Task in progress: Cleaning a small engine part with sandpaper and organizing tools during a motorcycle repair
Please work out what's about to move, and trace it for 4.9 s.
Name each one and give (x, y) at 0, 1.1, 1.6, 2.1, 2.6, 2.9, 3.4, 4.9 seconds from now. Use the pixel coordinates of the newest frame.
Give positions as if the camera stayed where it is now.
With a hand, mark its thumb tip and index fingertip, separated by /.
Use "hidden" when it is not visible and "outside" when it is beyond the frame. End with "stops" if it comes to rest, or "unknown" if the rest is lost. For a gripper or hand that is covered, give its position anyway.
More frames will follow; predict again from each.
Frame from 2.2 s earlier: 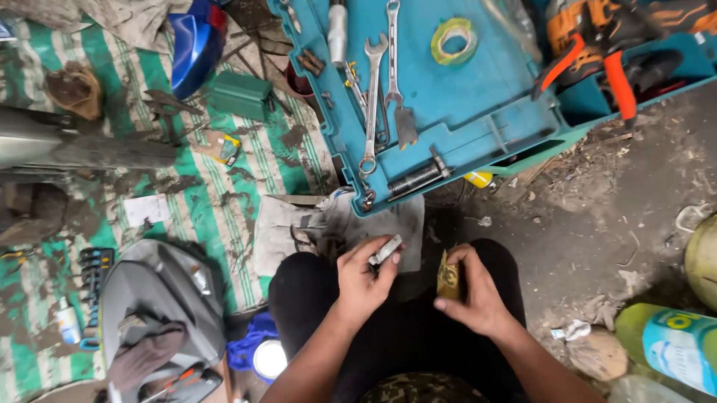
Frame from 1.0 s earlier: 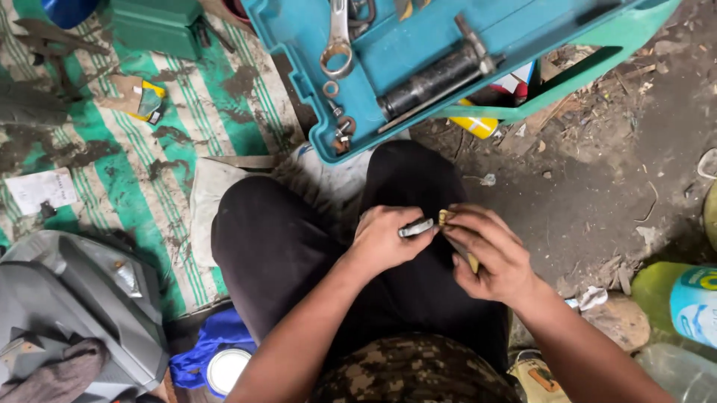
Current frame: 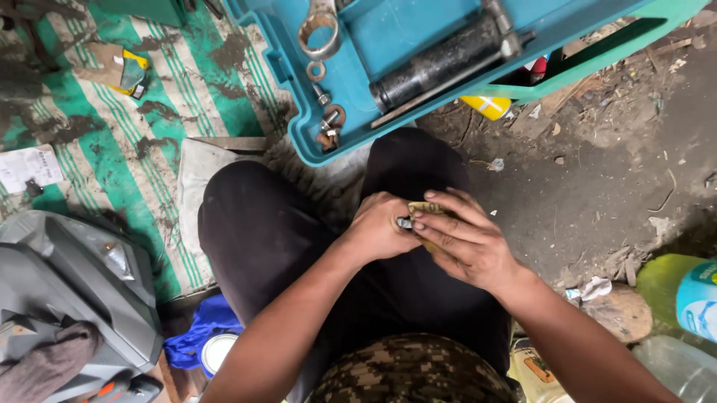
small silver metal bracket: (404, 223) (411, 218) (406, 215) (401, 218) (401, 216) (409, 214) (407, 214) (363, 215)
large yellow-backed sandpaper sheet: (428, 222) (444, 227) (442, 221) (434, 219) (424, 223) (425, 217) (422, 217) (381, 199)
left hand: (426, 234)/(406, 232) (429, 231)/(412, 225) (424, 233)/(411, 226) (427, 237)/(407, 232) (423, 233)/(404, 231) (427, 232)/(416, 228) (420, 237)/(409, 232) (368, 231)/(367, 231)
right hand: (427, 239)/(419, 229) (438, 239)/(432, 226) (437, 233)/(431, 220) (428, 235)/(419, 222) (426, 238)/(405, 226) (437, 236)/(411, 220) (436, 231)/(406, 217) (378, 221)/(363, 205)

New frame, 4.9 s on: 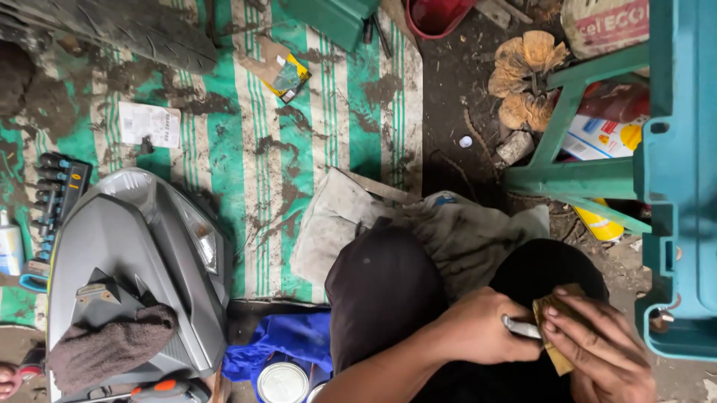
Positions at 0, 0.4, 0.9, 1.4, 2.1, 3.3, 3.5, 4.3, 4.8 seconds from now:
small silver metal bracket: (521, 327) (517, 331) (517, 326) (515, 317) (508, 304) (508, 296) (521, 313) (525, 321) (515, 331)
large yellow-backed sandpaper sheet: (559, 327) (546, 332) (556, 331) (539, 316) (540, 308) (530, 307) (531, 283) (526, 295) (525, 303)
left hand: (530, 352)/(516, 343) (535, 349)/(519, 344) (535, 353)/(526, 340) (538, 337)/(523, 323) (515, 326)/(503, 320) (519, 320)/(511, 306) (531, 331)/(514, 328) (536, 335)/(515, 314) (530, 344)/(509, 328)
right hand: (545, 346)/(534, 323) (552, 346)/(531, 328) (555, 343)/(534, 327) (555, 334)/(531, 316) (544, 324)/(523, 304) (546, 339)/(520, 293) (544, 302)/(523, 262) (547, 312)/(505, 256) (536, 334)/(506, 273)

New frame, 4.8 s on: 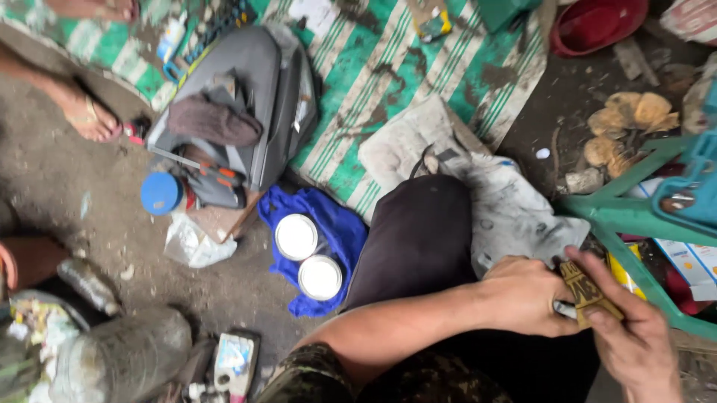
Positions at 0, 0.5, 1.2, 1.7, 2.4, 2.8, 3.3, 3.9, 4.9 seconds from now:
small silver metal bracket: (566, 309) (583, 318) (559, 306) (555, 289) (567, 291) (553, 293) (485, 283) (451, 291) (515, 249)
large yellow-backed sandpaper sheet: (586, 293) (605, 302) (570, 288) (590, 298) (593, 318) (581, 332) (514, 346) (495, 350) (512, 270)
left hand: (578, 319)/(558, 308) (590, 333)/(577, 320) (569, 311)/(570, 293) (569, 301)/(559, 288) (591, 298)/(579, 291) (562, 323)/(580, 292) (493, 309)/(494, 303) (460, 315)/(464, 308) (507, 254)/(524, 238)
right hand: (582, 321)/(581, 265) (601, 324)/(610, 277) (586, 294)/(584, 272) (636, 319)/(587, 285) (595, 364)/(612, 311) (578, 352)/(592, 339) (527, 378)/(545, 371) (531, 390)/(543, 384) (478, 279)/(530, 245)

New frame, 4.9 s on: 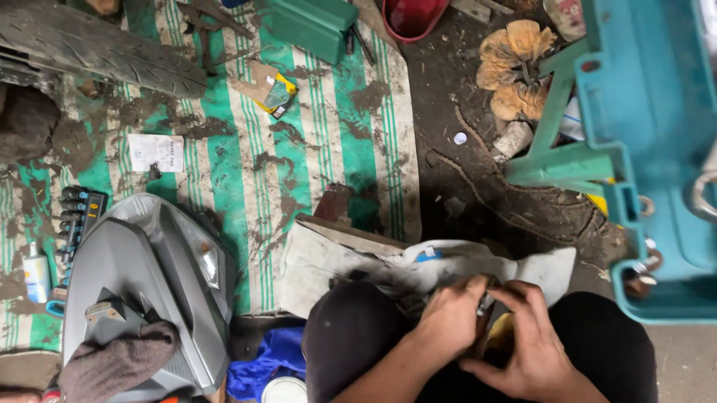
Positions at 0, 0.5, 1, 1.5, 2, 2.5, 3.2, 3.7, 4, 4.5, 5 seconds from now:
small silver metal bracket: (484, 302) (490, 287) hidden hidden hidden (399, 232) (433, 230) (433, 218) (434, 210) (435, 199) (446, 219)
large yellow-backed sandpaper sheet: (494, 328) (537, 298) (520, 274) (490, 270) (453, 252) (441, 244) (450, 219) (428, 215) (650, 359) outside outside
left hand: (479, 313)/(485, 283) (498, 295)/(488, 268) (492, 280)/(492, 248) (480, 269)/(479, 247) (469, 240)/(462, 232) (462, 228)/(448, 234) (447, 226)/(441, 223) (452, 216)/(447, 218) (445, 214)/(441, 215) (450, 194)/(442, 201) (479, 245)/(475, 225)
right hand: (470, 355)/(494, 290) (563, 260)/(505, 258) (528, 261)/(518, 250) (506, 252)/(495, 238) (467, 230)/(462, 214) (452, 225)/(450, 212) (447, 220)/(446, 220) (446, 207)/(454, 206) (687, 339)/(680, 323) outside (547, 319)/(539, 314)

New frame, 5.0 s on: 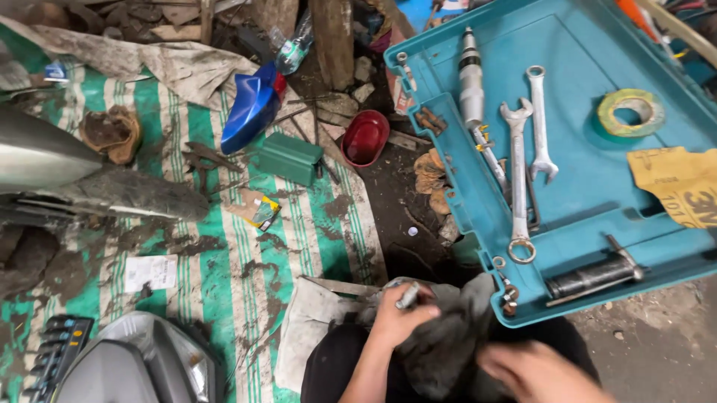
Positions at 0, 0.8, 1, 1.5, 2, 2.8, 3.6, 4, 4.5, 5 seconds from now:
small silver metal bracket: (408, 296) (367, 294) (369, 298) (379, 296) (379, 303) (393, 317) (399, 310) stops
small folded gray sandpaper piece: hidden (399, 291) (399, 289) (401, 283) (409, 290) (409, 312) (409, 302) (404, 293) (410, 303) (410, 301)
left hand: (436, 312)/(430, 297) (393, 290)/(387, 289) (397, 292)/(389, 285) (407, 301)/(391, 286) (401, 302)/(393, 300) (405, 303)/(398, 311) (409, 309)/(402, 300) stops
right hand: (503, 370)/(496, 366) (411, 292)/(409, 278) (410, 292)/(413, 281) (415, 295)/(415, 279) (410, 291)/(406, 273) (402, 309)/(406, 311) (403, 294)/(409, 298) (398, 290)/(405, 295) (406, 293)/(411, 299) (405, 289)/(409, 296)

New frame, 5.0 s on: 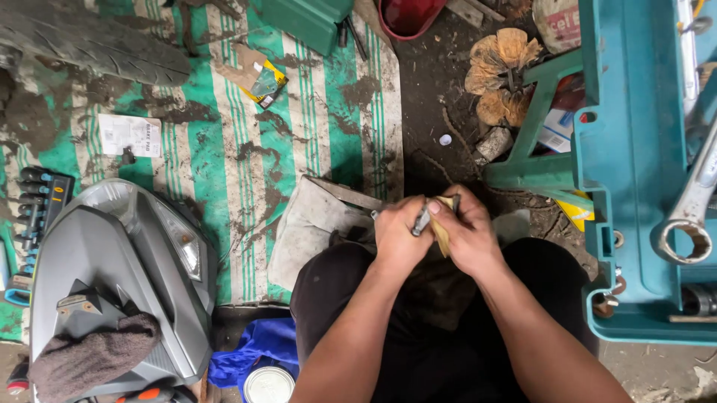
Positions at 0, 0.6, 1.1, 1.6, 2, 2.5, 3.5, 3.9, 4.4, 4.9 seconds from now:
small silver metal bracket: (421, 218) (423, 219) (425, 222) (426, 222) (425, 221) (419, 227) (424, 234) stops
small folded gray sandpaper piece: (444, 222) (451, 225) (452, 226) (448, 224) (451, 229) (461, 225) (452, 240) (442, 221) (473, 236) hidden
left hand: (432, 226)/(429, 209) (440, 224)/(432, 216) (438, 227)/(433, 213) (435, 222)/(431, 215) (436, 225)/(434, 214) (443, 229)/(433, 242) (442, 235)/(432, 236) (441, 226)/(437, 219) (445, 227)/(441, 224) (447, 236)/(436, 239)
right hand: (434, 202)/(437, 210) (441, 213)/(445, 219) (444, 207)/(447, 215) (445, 202)/(447, 210) (443, 212)/(445, 218) (458, 198)/(457, 205) (448, 223)/(452, 223) (442, 198)/(445, 207) (460, 230)/(463, 221) (459, 267)/(440, 231)

